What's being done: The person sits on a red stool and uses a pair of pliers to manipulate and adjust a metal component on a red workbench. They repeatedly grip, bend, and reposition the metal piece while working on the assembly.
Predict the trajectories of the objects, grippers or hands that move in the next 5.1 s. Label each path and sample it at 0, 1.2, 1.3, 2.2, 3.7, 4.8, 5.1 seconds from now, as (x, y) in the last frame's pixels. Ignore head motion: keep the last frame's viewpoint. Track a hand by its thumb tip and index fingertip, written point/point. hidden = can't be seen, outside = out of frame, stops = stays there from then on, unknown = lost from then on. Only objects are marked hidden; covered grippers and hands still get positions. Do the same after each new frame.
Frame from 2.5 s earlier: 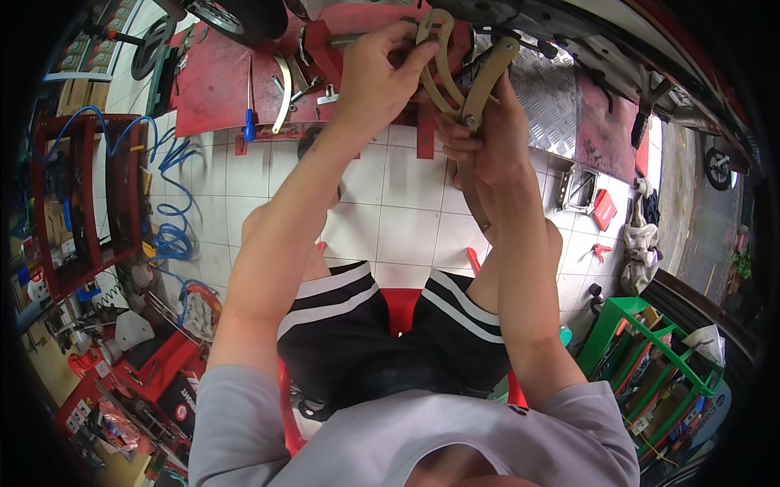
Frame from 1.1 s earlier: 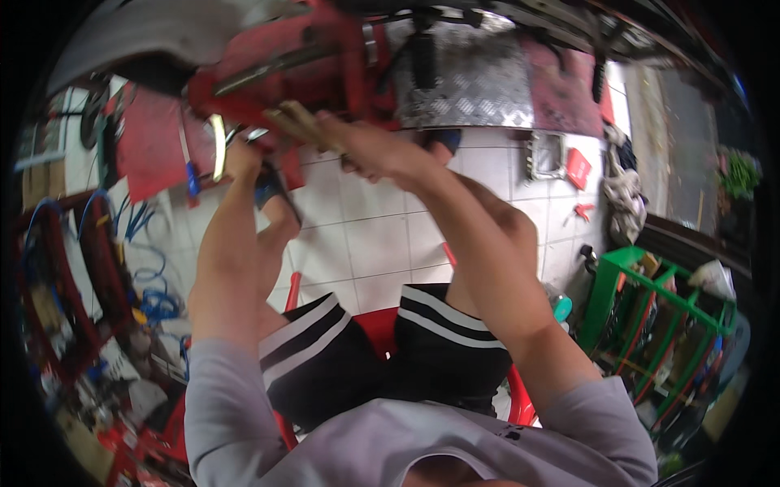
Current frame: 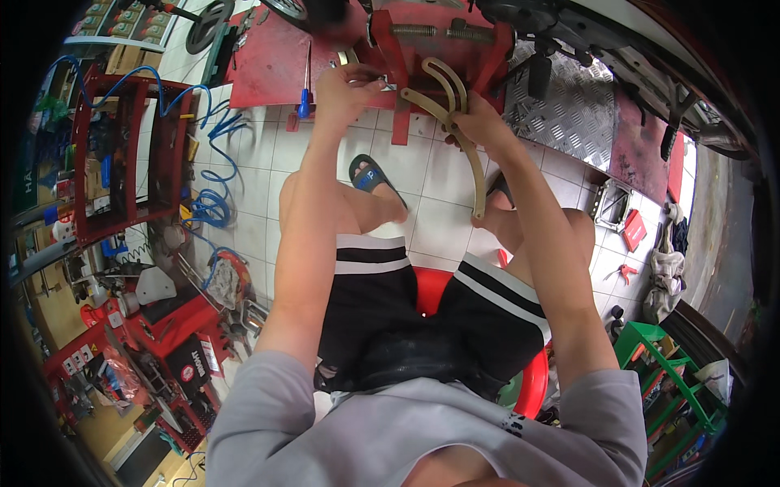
brass-colored curved metal lever linkage: (453, 124) (443, 113) (444, 114) (429, 103) (428, 105) (440, 172) (423, 169)
small steel bolt: (381, 80) (390, 77) (391, 79) (405, 84) (409, 69) (407, 66) hidden
left hand: (382, 84)/(379, 73) (388, 79)/(388, 68) (390, 81)/(392, 71) (408, 82)/(395, 72) (380, 69)/(375, 67) (383, 65)/(386, 72) (383, 65)/(387, 70)
right hand: (453, 115)/(453, 109) (441, 96)/(440, 88) (441, 97)/(438, 88) (432, 121)/(414, 80) (426, 114)/(427, 70) (415, 111)/(424, 68) (407, 115)/(412, 70)

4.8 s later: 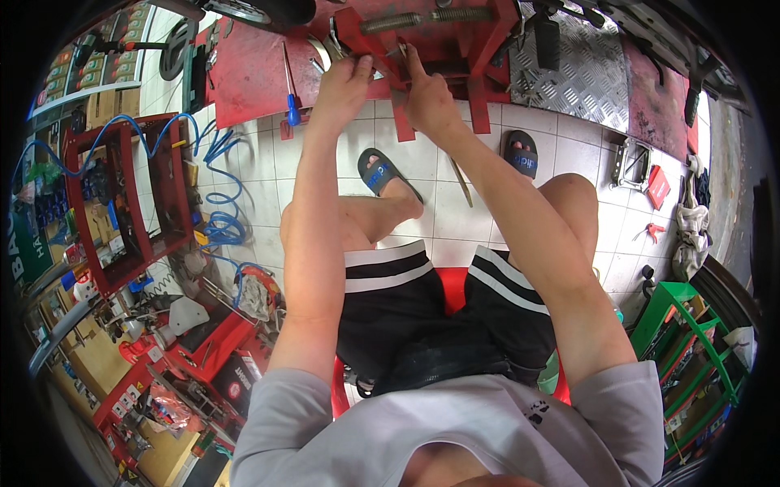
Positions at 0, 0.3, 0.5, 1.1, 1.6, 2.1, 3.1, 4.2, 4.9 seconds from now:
brass-colored curved metal lever linkage: (453, 164) (434, 162) (414, 147) (404, 84) (394, 53) (369, 48) (389, 53) (411, 93) (408, 97)
left hand: (366, 58)/(371, 63) (366, 57)/(372, 61) (369, 74)/(378, 66) (294, 66)/(301, 54) (374, 113)/(370, 125) (502, 104)/(502, 99) (356, 109)/(355, 101) (377, 56)/(373, 53) (377, 51)/(376, 63)
right hand: (414, 100)/(414, 49) (405, 105)/(400, 55) (395, 107)/(396, 54) (389, 109)/(402, 51) (379, 91)/(387, 55) (342, 87)/(359, 67) (384, 85)/(379, 56) (399, 96)/(400, 53) (399, 100)/(397, 51)

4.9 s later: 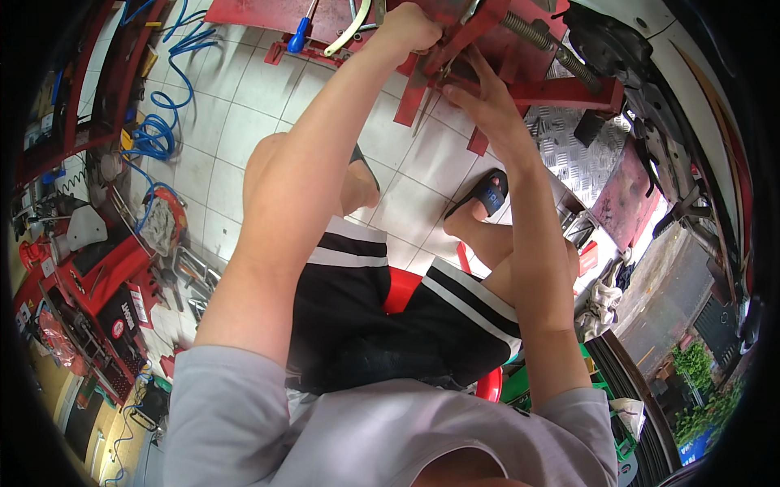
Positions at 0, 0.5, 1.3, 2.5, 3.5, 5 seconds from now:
brass-colored curved metal lever linkage: (433, 85) (434, 85) (432, 85) (436, 78) (434, 76) (431, 69)
left hand: (439, 28)/(427, 37) (442, 25)/(423, 34) outside/(433, 13) (448, 33)/(432, 22) (398, 34)/(393, 32) (446, 90)/(418, 85)
right hand: (448, 90)/(467, 43) (446, 90)/(464, 43) (451, 91)/(468, 43) (437, 87)/(459, 44) (550, 150)/(548, 149) (518, 159)/(520, 160)

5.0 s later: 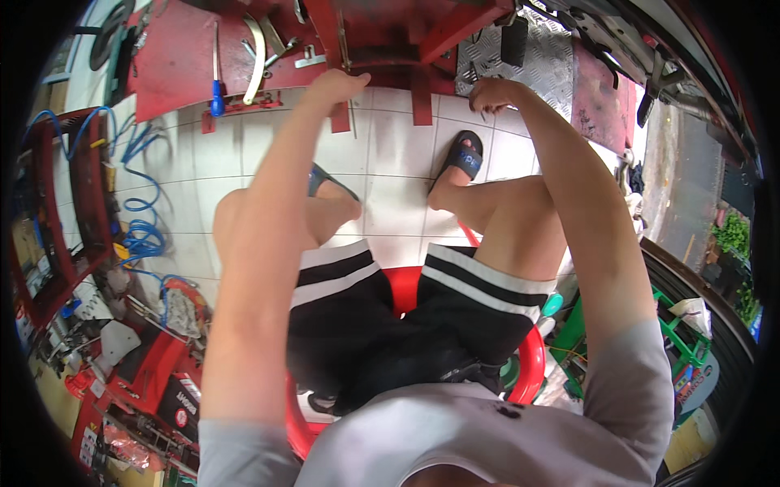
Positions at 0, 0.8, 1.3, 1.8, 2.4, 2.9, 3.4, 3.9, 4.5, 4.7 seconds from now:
brass-colored curved metal lever linkage: (346, 67) (341, 106) (344, 106) (338, 108) (333, 106) (339, 113) (339, 105) (350, 79) (353, 90) (352, 82)
left hand: (368, 79)/(344, 87) (343, 78)/(348, 86) (350, 73)/(357, 84) (345, 78)/(351, 88) (344, 80)/(347, 91) (353, 80)/(346, 81) (353, 69)/(332, 61) (307, 66)/(316, 56) (310, 44)/(319, 42) (322, 47)/(330, 47)
right hand: (475, 111)/(478, 111) (362, 45)/(361, 45) (358, 46)/(361, 45) (350, 45)/(349, 43) (348, 39)/(351, 29) (345, 41)/(351, 33) (349, 55)/(342, 42) (352, 57)/(345, 45) (348, 80)/(357, 47) (347, 78)/(354, 43)

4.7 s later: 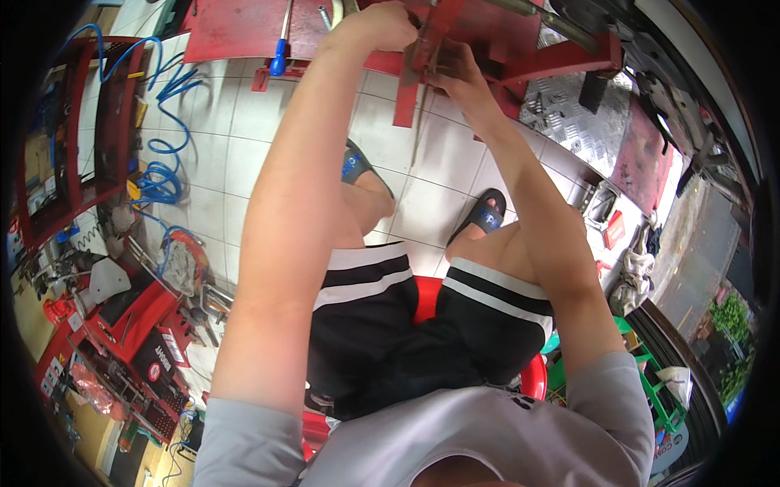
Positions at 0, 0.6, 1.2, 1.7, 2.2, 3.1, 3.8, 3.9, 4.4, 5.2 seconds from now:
left hand: (399, 36)/(405, 39) (384, 33)/(384, 33) (376, 35)/(378, 33) (381, 26)/(379, 27) (426, 72)/(435, 59) (397, 36)/(389, 31) (334, 57)/(334, 75) (339, 59)/(342, 78) (375, 57)/(369, 49) (402, 56)/(394, 49)
right hand: (420, 74)/(432, 42) (487, 133)/(488, 135) (532, 106)/(534, 101) (534, 110)/(536, 108) (448, 57)/(439, 57) (439, 57)/(432, 57) (455, 108)/(464, 81) (452, 114)/(460, 84) (463, 84)/(464, 61) (431, 51)/(436, 28)

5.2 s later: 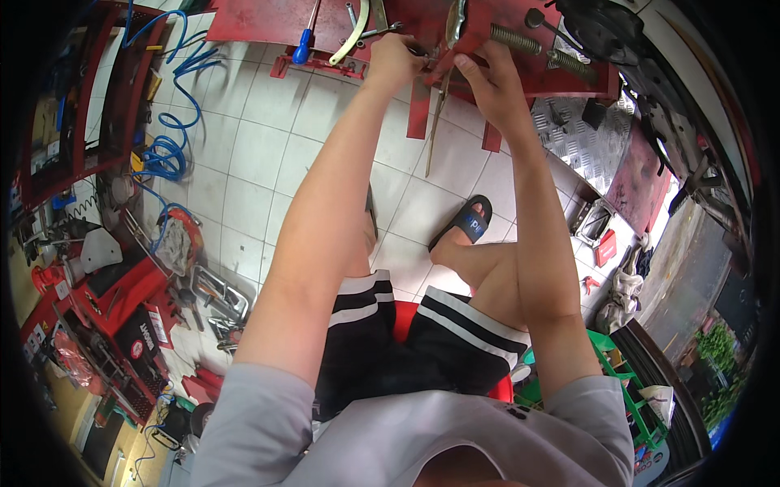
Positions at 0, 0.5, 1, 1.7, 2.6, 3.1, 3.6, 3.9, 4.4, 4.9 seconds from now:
left hand: (426, 60)/(419, 53) (435, 56)/(430, 47) (432, 52)/(427, 49) (432, 51)/(432, 47) (421, 17)/(415, 25) (419, 18)/(419, 24) (424, 46)/(416, 46) (433, 50)/(422, 51) (432, 52)/(428, 47) (434, 54)/(431, 50)
right hand: (457, 59)/(463, 38) (466, 49)/(467, 35) stops

